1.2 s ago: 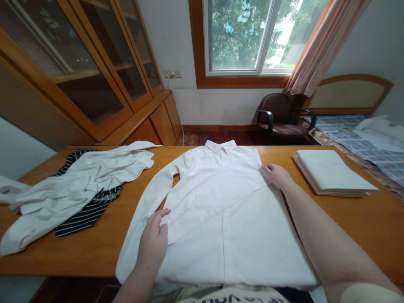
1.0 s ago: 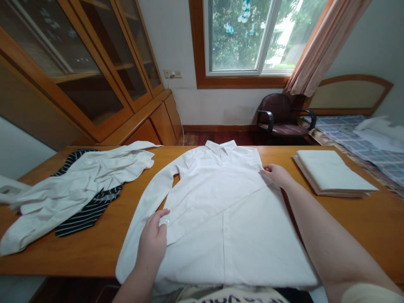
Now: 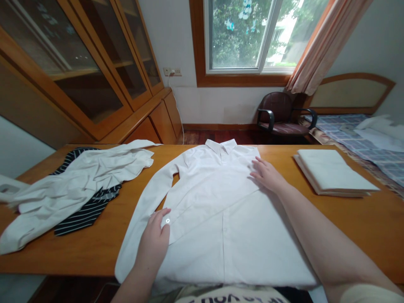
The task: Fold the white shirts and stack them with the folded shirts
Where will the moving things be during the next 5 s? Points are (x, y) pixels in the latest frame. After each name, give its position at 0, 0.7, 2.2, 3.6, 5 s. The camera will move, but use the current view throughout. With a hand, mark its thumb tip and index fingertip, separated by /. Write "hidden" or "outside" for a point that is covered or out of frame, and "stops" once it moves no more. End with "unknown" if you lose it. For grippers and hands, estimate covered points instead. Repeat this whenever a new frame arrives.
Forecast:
left hand: (164, 224)/(169, 211) (155, 213)/(151, 208) (193, 175)/(196, 174) (179, 174)/(178, 172) (179, 176)/(183, 173)

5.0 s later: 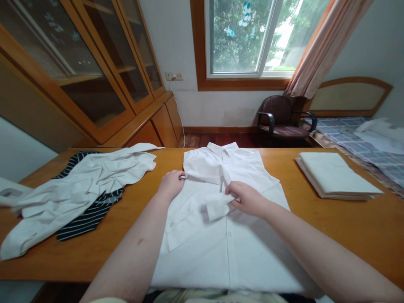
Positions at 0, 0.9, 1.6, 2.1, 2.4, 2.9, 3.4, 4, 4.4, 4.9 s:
left hand: (182, 179)/(186, 177) (179, 178)/(185, 178) (182, 181)/(186, 171) (181, 175)/(181, 177) (180, 175)/(180, 176) (175, 174)/(176, 176) (197, 188)/(198, 174) unknown
right hand: (234, 201)/(227, 196) (291, 191)/(280, 206) (268, 204)/(275, 206) (267, 208)/(277, 212) (267, 211)/(275, 214) (263, 208)/(267, 211) (273, 218)/(277, 213) (280, 224)/(277, 213) (261, 196)/(263, 195) (259, 200)/(257, 192)

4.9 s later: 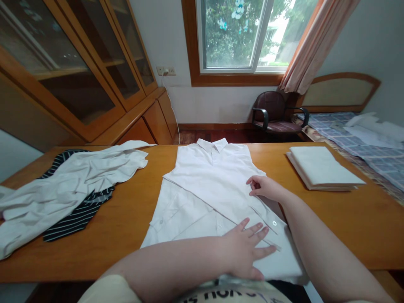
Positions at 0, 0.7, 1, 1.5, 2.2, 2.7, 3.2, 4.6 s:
left hand: (270, 281)/(277, 248) (278, 243)/(284, 225) (282, 260)/(288, 232) (213, 176)/(212, 172) (186, 165)/(184, 157) (195, 167)/(190, 156) (175, 161)/(173, 166) (191, 166)/(189, 157)

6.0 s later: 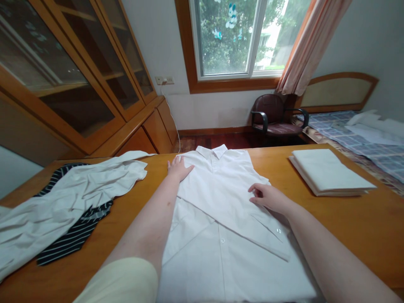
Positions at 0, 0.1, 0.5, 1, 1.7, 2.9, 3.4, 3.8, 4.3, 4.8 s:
left hand: (194, 165)/(182, 156) (193, 165)/(181, 156) (194, 165)/(181, 156) (193, 164)/(181, 156) (190, 206)/(189, 195) (167, 222)/(166, 227) (164, 227)/(161, 230) (164, 227)/(162, 230) (176, 217)/(173, 211) (209, 172)/(204, 162)
right hand: (251, 199)/(250, 195) (251, 198)/(250, 194) (250, 178)/(251, 174) (238, 162)/(241, 154) (255, 159)/(252, 160) (249, 169)/(252, 171) (250, 161)/(253, 165) (239, 168)/(240, 159) (240, 167)/(238, 161) (236, 171)/(239, 161)

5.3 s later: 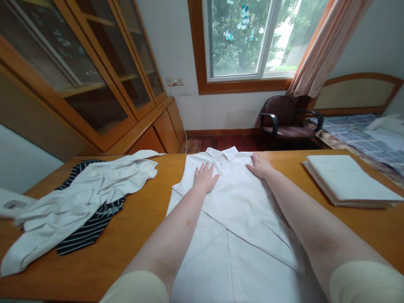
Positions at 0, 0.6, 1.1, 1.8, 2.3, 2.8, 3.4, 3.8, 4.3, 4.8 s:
left hand: (218, 175)/(213, 164) (218, 175)/(213, 165) (186, 165)/(181, 162) (193, 166)/(181, 154) (193, 165)/(187, 157) (191, 191)/(187, 179) (195, 178)/(195, 174) (194, 178)/(193, 175) (186, 187)/(191, 181) (185, 189)/(185, 191)
right hand: (246, 164)/(251, 156) (248, 159)/(257, 154) (260, 155)/(260, 157) (255, 158)/(261, 150) (256, 157)/(258, 150) (265, 186)/(266, 173) (257, 174)/(258, 172) (264, 171)/(263, 173) (269, 177)/(269, 178) (267, 177)/(267, 181)

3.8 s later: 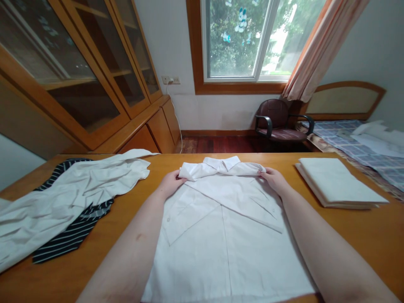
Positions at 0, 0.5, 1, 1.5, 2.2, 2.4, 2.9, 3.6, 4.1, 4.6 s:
white button-up shirt: (224, 225) (225, 229) (224, 231) (225, 232) stops
left hand: (188, 179)/(187, 176) (180, 188)/(185, 182) (178, 190)/(178, 192) (181, 175)/(182, 181) (190, 180)/(193, 178) (193, 178)/(194, 174) (206, 186)/(201, 170) (204, 184)/(200, 166) (198, 195)/(205, 194) (210, 208)/(221, 194)
right hand: (258, 172)/(257, 174) (263, 179)/(263, 180) (261, 179)/(261, 183) (255, 174)/(256, 179) (251, 177)/(250, 178) (245, 180)/(244, 172) (238, 185)/(239, 167) (244, 184)/(245, 183) (250, 188)/(250, 187) (252, 205)/(247, 203)

